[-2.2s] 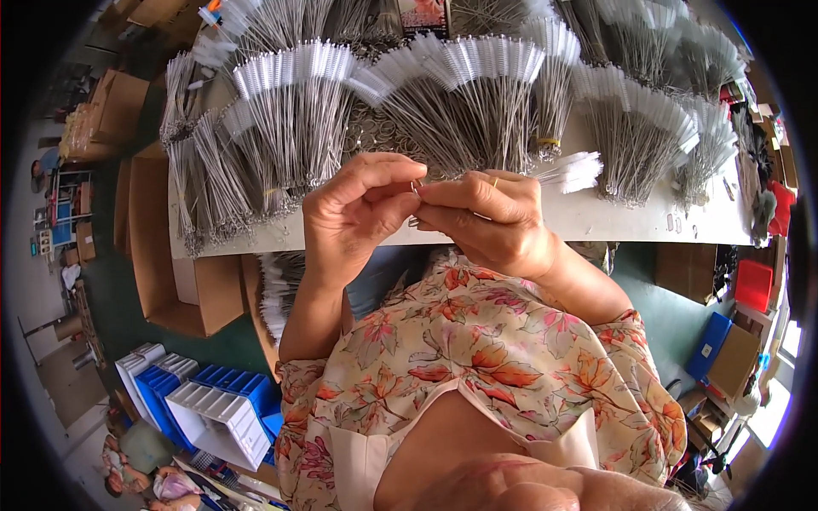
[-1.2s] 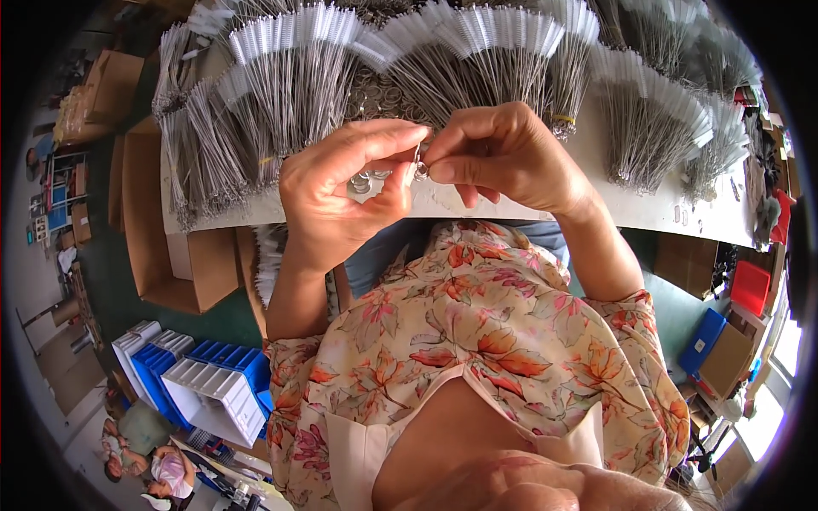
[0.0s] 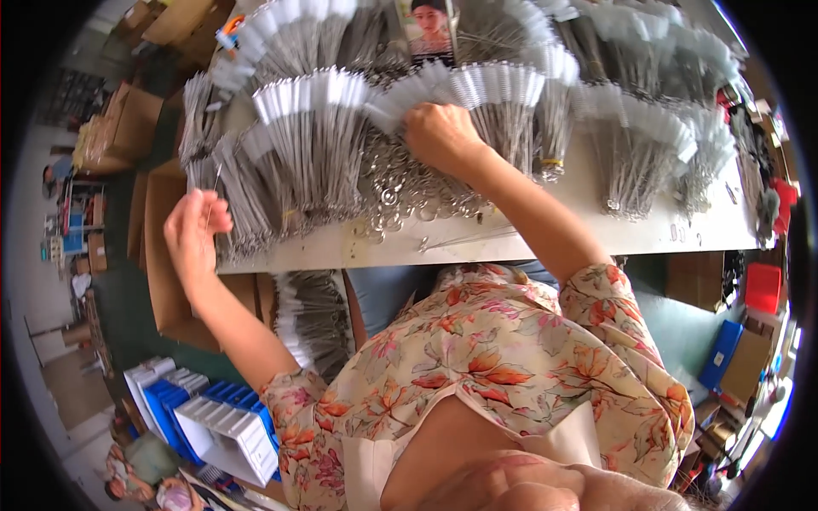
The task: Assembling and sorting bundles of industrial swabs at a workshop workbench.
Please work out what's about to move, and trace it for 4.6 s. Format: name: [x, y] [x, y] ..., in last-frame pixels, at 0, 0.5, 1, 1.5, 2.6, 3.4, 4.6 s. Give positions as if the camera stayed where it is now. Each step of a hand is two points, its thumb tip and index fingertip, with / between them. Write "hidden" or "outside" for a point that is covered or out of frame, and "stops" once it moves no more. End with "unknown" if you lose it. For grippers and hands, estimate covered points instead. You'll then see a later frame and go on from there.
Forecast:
bunch of white-bristled wire brushes: hidden [608, 66] [623, 123] [690, 129] [369, 253] [459, 258] [507, 239]
left hand: [196, 196]/[211, 192] [314, 140]/[307, 145] [291, 136]/[283, 139] [265, 141]/[269, 124] [387, 200]/[375, 191] [468, 261]/[459, 240] [415, 232]/[428, 226]
right hand: [415, 128]/[420, 126] [600, 84]/[591, 81] [625, 135]/[628, 134] [697, 140]/[695, 137] [477, 152]/[453, 145] [466, 251]/[464, 260] [452, 252]/[447, 247]

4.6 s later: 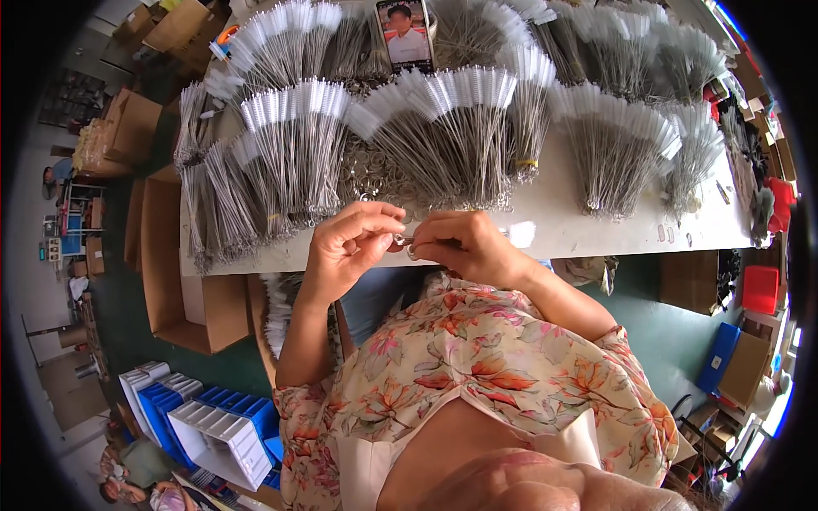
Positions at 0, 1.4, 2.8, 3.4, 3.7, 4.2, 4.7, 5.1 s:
bunch of white-bristled wire brushes: hidden [366, 228] [303, 259] [313, 333] hidden hidden hidden hidden
metal split ring: [400, 239] [364, 215] [267, 265] hidden hidden hidden hidden hidden
bunch of white-bristled wire brushes: [479, 239] [382, 220] hidden hidden hidden hidden hidden hidden
bunch of white-bristled wire brushes: hidden hidden hidden hidden hidden hidden [493, 6] outside
left hand: [386, 233]/[398, 226] [344, 211]/[356, 212] [255, 283]/[254, 273] [341, 348]/[335, 345] [349, 316]/[341, 306] [214, 108]/[222, 106] [241, 90]/[238, 100] [301, 7]/[309, 5]
right hand: [424, 252]/[419, 248] [394, 219]/[388, 214] [280, 274]/[281, 271] [365, 265]/[368, 267] [370, 254]/[370, 257] [483, 121]/[476, 123] [492, 7]/[494, 12] outside

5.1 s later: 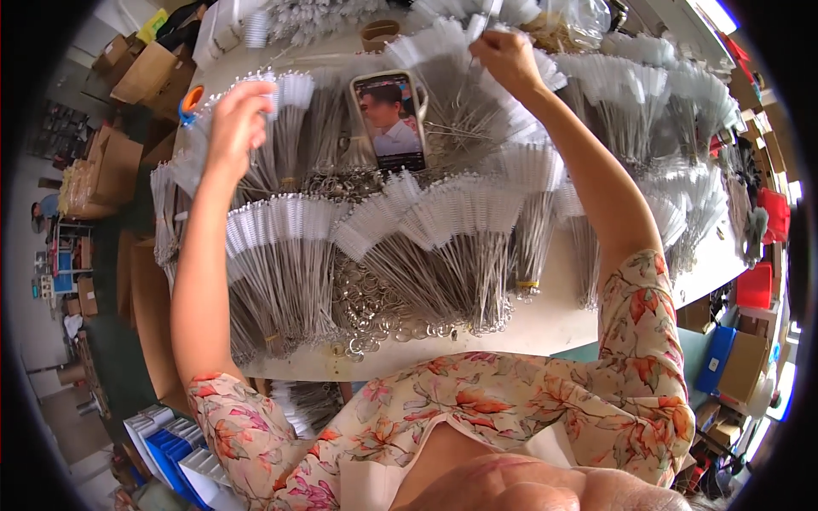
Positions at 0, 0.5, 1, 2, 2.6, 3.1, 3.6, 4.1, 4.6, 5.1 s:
bunch of white-bristled wire brushes: [479, 36] [567, 76] [553, 88] [635, 91] [504, 242] [507, 313] [456, 371] [522, 340] [437, 337] [485, 354]
metal split ring: hidden hidden hidden hidden hidden hidden hidden hidden [381, 321] [391, 378]
left hand: [260, 98]/[270, 91] [306, 126]/[300, 126] [292, 108]/[282, 113] [236, 328]/[254, 315] [482, 292]/[487, 274] [475, 360]/[479, 350] [443, 384]/[445, 376] [387, 313]/[387, 312] [366, 320]/[374, 318] [388, 378]/[386, 363]
right hand: [472, 48]/[477, 55] [573, 88]/[571, 89] [546, 105]/[552, 103] [636, 93]/[639, 94] [482, 320]/[460, 287] [511, 324]/[502, 322] [453, 377]/[454, 382] [460, 352]/[460, 348] [418, 350]/[415, 348] [411, 390]/[403, 390]

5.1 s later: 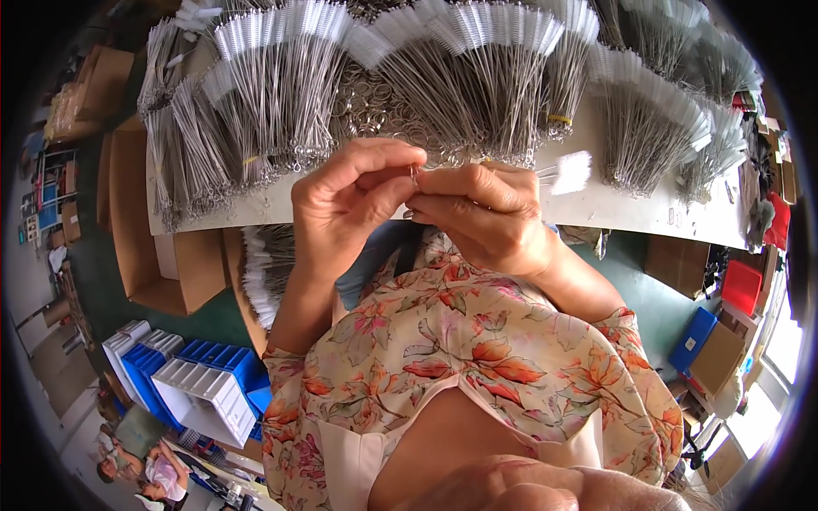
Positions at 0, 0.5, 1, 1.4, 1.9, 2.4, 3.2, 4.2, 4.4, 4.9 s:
bunch of white-bristled wire brushes: [534, 179] [422, 186] [487, 182] [472, 190] stops
metal split ring: [413, 175] [400, 171] [387, 184] [385, 192] [384, 200] [384, 200] [384, 200] hidden hidden hidden
bunch of white-bristled wire brushes: hidden hidden hidden hidden [429, 3] [656, 92] [753, 136] [633, 34] [389, 166] [510, 83]
left hand: [407, 181]/[410, 148] [392, 181]/[393, 147] [354, 123]/[351, 102] [277, 72]/[272, 79] [176, 100]/[174, 109] [183, 142]/[183, 149] [129, 134]/[136, 120] [489, 111]/[503, 83] [438, 92]/[432, 77] [455, 164]/[384, 32]
right hand: [433, 214]/[426, 203] [416, 167]/[408, 175] [405, 190]/[405, 186] [417, 79]/[417, 76] [432, 17]/[438, 17] [646, 103]/[650, 108] [748, 137]/[743, 130] [621, 53]/[573, 31] [502, 179]/[480, 95] [513, 90]/[488, 101]

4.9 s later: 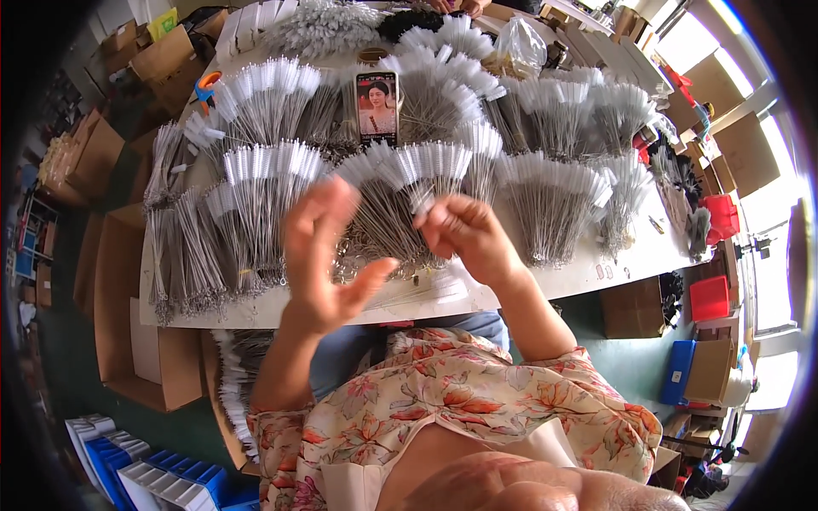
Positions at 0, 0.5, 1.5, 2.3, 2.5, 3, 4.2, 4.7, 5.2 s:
bunch of white-bristled wire brushes: [428, 294] hidden hidden [396, 286] [394, 303] [406, 316] [279, 367] [270, 380] hidden
metal split ring: hidden hidden [361, 297] [392, 270] [390, 276] [393, 287] [245, 355] hidden hidden
bunch of white-bristled wire brushes: [428, 211] [418, 310] [447, 292] [407, 280] hidden hidden hidden hidden hidden
left hand: [397, 265]/[355, 192] [425, 323]/[411, 304] [350, 293]/[353, 284] [380, 278]/[380, 253] [377, 276]/[385, 255] [379, 282]/[382, 265] [221, 360]/[236, 349] [338, 361]/[330, 356] [311, 378]/[303, 363]
right hand: [430, 215]/[416, 225] [422, 311]/[421, 324] [386, 310]/[384, 310] [405, 265]/[397, 274] [401, 282]/[398, 280] [407, 285]/[397, 286] [281, 354]/[275, 340] [346, 341]/[348, 341] [344, 324]/[344, 326]

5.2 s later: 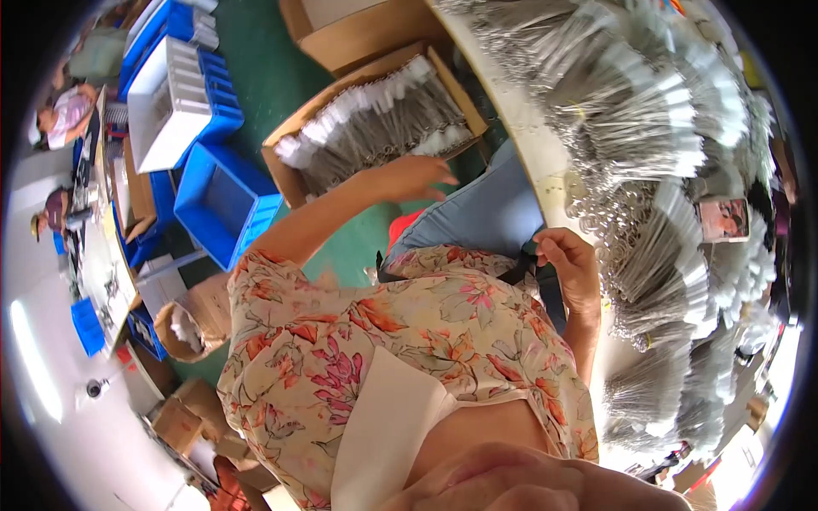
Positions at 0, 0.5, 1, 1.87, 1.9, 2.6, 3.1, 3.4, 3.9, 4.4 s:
bunch of white-bristled wire brushes: hidden hidden [738, 257] [713, 357] [713, 355] [717, 317] [718, 323] [720, 332] [744, 367] [594, 337]
small bunch of wire brushes: hidden hidden [636, 10] [693, 114] [693, 116] [703, 110] [721, 116] [761, 142] [753, 283] hidden
left hand: [438, 199]/[450, 183] [659, 20]/[646, 18] [643, 23]/[634, 21] [688, 121]/[684, 113] [688, 121]/[684, 114] [695, 110]/[691, 103] [712, 117]/[707, 112] [757, 145]/[753, 143] [740, 304]/[726, 312] [624, 340]/[634, 336]
right hand: [546, 239]/[539, 237] [694, 311]/[690, 302] [730, 249]/[725, 257] [709, 350]/[709, 352] [706, 346]/[707, 349] [709, 310]/[709, 312] [708, 315]/[708, 320] [712, 325]/[711, 328] [748, 362]/[749, 347] [656, 336]/[657, 323]

